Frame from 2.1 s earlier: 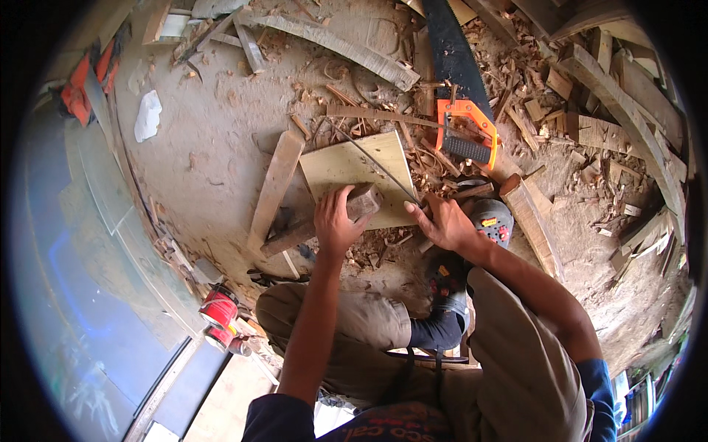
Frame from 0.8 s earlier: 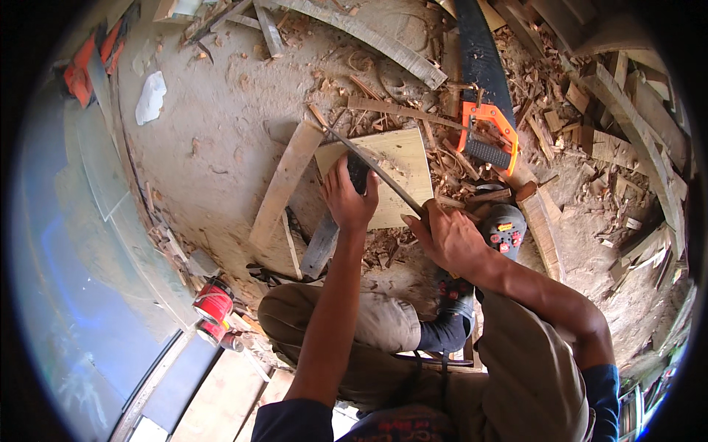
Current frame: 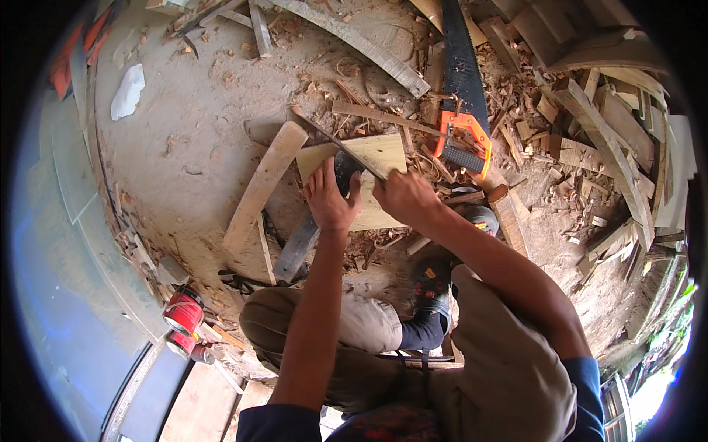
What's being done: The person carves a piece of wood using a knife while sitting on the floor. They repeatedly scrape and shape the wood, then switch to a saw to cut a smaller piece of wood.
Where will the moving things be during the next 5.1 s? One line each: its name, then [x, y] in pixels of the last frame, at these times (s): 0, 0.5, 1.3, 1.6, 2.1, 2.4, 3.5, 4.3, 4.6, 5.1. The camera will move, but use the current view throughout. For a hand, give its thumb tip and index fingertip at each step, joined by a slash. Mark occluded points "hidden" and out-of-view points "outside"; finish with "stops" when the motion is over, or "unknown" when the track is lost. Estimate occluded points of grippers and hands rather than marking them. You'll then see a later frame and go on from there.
long knife with wooden handle: [360, 161] [382, 174] [368, 163] [375, 164] [356, 163] [391, 160] [442, 212] outside outside outside
wood beam with one black face: [315, 219] [315, 219] [316, 221] [315, 218] [312, 218] [309, 218] [257, 315] [301, 434] [315, 433] [289, 404]
left hand: [358, 175]/[329, 157] [360, 176]/[332, 158] [360, 180]/[332, 163] [359, 176]/[330, 160] [354, 178]/[327, 160] [355, 178]/[325, 158] [279, 339]/[235, 339] outside outside [289, 425]/[183, 425]
right hand: [382, 192]/[399, 195] [405, 211]/[406, 202] [389, 189]/[402, 197] [391, 192]/[406, 197] [371, 196]/[391, 196] [404, 186]/[411, 188] [466, 248]/[482, 226] outside outside outside/[404, 433]

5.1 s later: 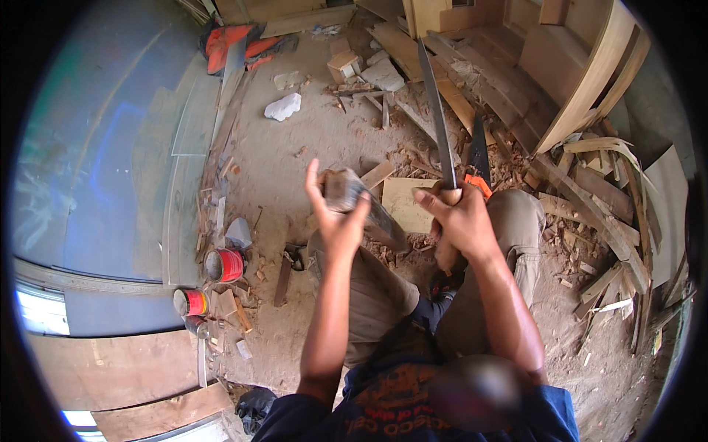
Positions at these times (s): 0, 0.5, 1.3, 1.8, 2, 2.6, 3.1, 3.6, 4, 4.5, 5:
long knife with wooden handle: [444, 152] [444, 153] [437, 124] [437, 160] [439, 179] [438, 237] [526, 233] [523, 230] [532, 233] stops
wood beam with one black face: [363, 207] [322, 197] [374, 192] [322, 196] [315, 178] [365, 237] stops
light brown wooden plank: [374, 177] [374, 177] [374, 177] [374, 177] [374, 177] [352, 196] [357, 199] [378, 180] [396, 205] [375, 192] [366, 194]
thick brown wood beam: [507, 245] [507, 245] [507, 245] [507, 245] [507, 245] [507, 245] [507, 245] [507, 245] [510, 242] [505, 213] [449, 179]
left hand: [366, 197]/[313, 161] [258, 230]/[255, 221] [325, 201]/[341, 195] [283, 193]/[280, 199] [318, 191]/[301, 174] [364, 209]/[360, 191] [366, 203]/[360, 187] [380, 191]/[376, 167] [392, 222]/[402, 194] [376, 205]/[373, 180] [373, 205]/[363, 183]
right hand: [419, 193]/[430, 200] [424, 184]/[429, 203] [390, 207]/[435, 151] [437, 202]/[473, 174] [438, 214]/[475, 179] [446, 262]/[473, 236] [521, 254]/[541, 248] [529, 261]/[539, 248] [506, 263]/[518, 251] [498, 224]/[517, 211] [438, 156]/[465, 152]

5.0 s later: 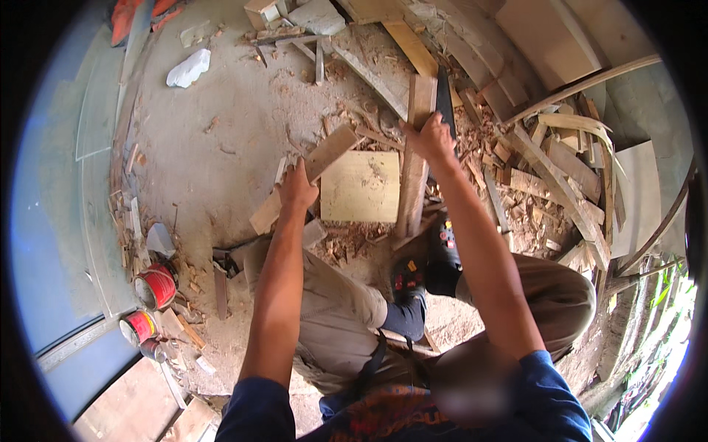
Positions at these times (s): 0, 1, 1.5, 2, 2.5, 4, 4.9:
wood beam with one black face: [310, 235] [310, 235] [316, 227] [281, 168] [327, 91] [308, 119] [211, 111]
light brown wooden plank: [304, 177] [373, 158] [433, 151] [416, 163] [429, 178] [443, 150] [519, 186]
thick brown wood beam: [416, 157] [403, 164] stops
left hand: [312, 185]/[298, 157] [338, 203]/[315, 166] [321, 246]/[313, 224] [300, 155]/[272, 132] [341, 94]/[323, 67] [312, 163]/[284, 147] [215, 177]/[177, 149]
right hand: [400, 125]/[435, 119] [400, 133]/[398, 134] [496, 165]/[482, 166] [478, 175]/[466, 175] [487, 199]/[476, 197] [503, 184]/[491, 177] [507, 112]/[518, 99]

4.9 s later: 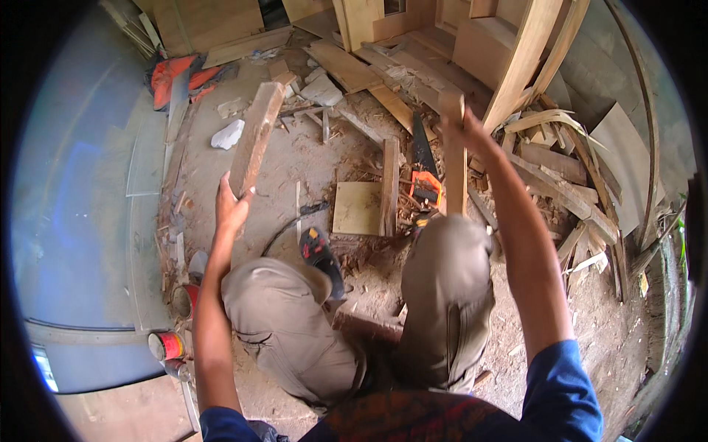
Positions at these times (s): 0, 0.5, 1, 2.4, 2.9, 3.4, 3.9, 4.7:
wood beam with one black face: [254, 139] [293, 160] [288, 168] [318, 165] [317, 168] [308, 166] [311, 166] [320, 130]
light brown wooden plank: [455, 160] [434, 214] [429, 211] [429, 211] [429, 211] [429, 211] [429, 211] [406, 167]
thick brown wood beam: [389, 188] [389, 188] [389, 188] [370, 168] [372, 155] [367, 148] [361, 127] [361, 127]
pale tapered wood piece: [363, 127] [363, 127] [358, 129] [340, 151] stops
left hand: [251, 190]/[227, 171] [293, 210]/[274, 195] [292, 220]/[274, 208] [329, 213]/[308, 206] [330, 204]/[310, 198] [322, 195]/[304, 194] [323, 201]/[305, 195] [355, 193]/[349, 184]
right hand: [443, 122]/[454, 111] [419, 175]/[429, 162] [374, 147]/[380, 137] [374, 191]/[397, 176] [385, 183]/[403, 164] [383, 180]/[402, 163] [386, 180]/[403, 158] [403, 172]/[411, 169]

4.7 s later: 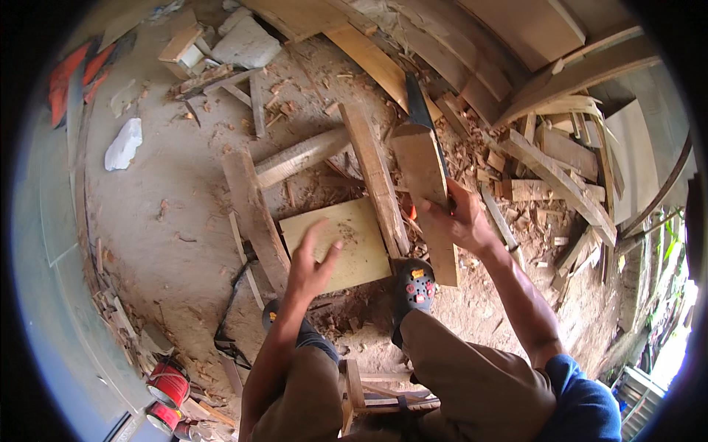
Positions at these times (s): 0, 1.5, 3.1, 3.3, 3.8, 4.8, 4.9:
light brown wooden plank: [427, 199] [301, 225] [298, 205] [294, 203] stops
hand saw with orange handle: [418, 110] [431, 164] [399, 212] [407, 186] [383, 199] [385, 211] [386, 214]
left hand: [340, 243]/[322, 217] [329, 234]/[317, 198] [330, 167]/[316, 178] stops
right hand: [423, 207]/[429, 190] [422, 223]/[430, 198] [416, 259]/[418, 263] [424, 239]/[425, 242] [400, 244]/[403, 249] [395, 259]/[403, 268] [394, 262]/[404, 271]

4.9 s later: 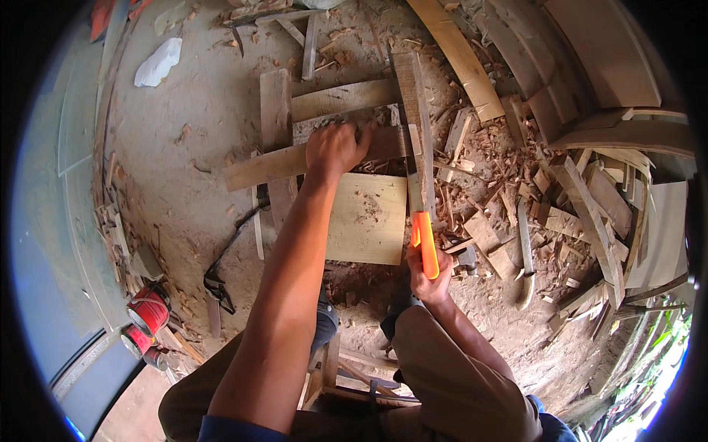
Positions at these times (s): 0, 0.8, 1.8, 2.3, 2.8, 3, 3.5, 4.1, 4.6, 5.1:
hand saw with orange handle: [415, 193] [416, 189] [415, 186] [413, 191] [411, 190] [418, 197] [411, 171] [419, 202] [413, 181] [412, 155]
left hand: [371, 124]/[350, 137] [371, 122]/[352, 133] [395, 138]/[380, 121] [393, 138]/[378, 122] [395, 138]/[379, 124] [393, 139]/[378, 123] [395, 141]/[377, 125] [395, 139]/[375, 119] [395, 139]/[377, 121] [379, 111]/[365, 123]
right hand: [409, 247]/[416, 259] [412, 245]/[417, 254] [407, 242]/[416, 253] [408, 252]/[415, 262] [408, 254]/[413, 260] [416, 257]/[416, 259] [414, 238]/[415, 246] [413, 258]/[415, 259] [414, 240]/[414, 247] [406, 222]/[410, 214]

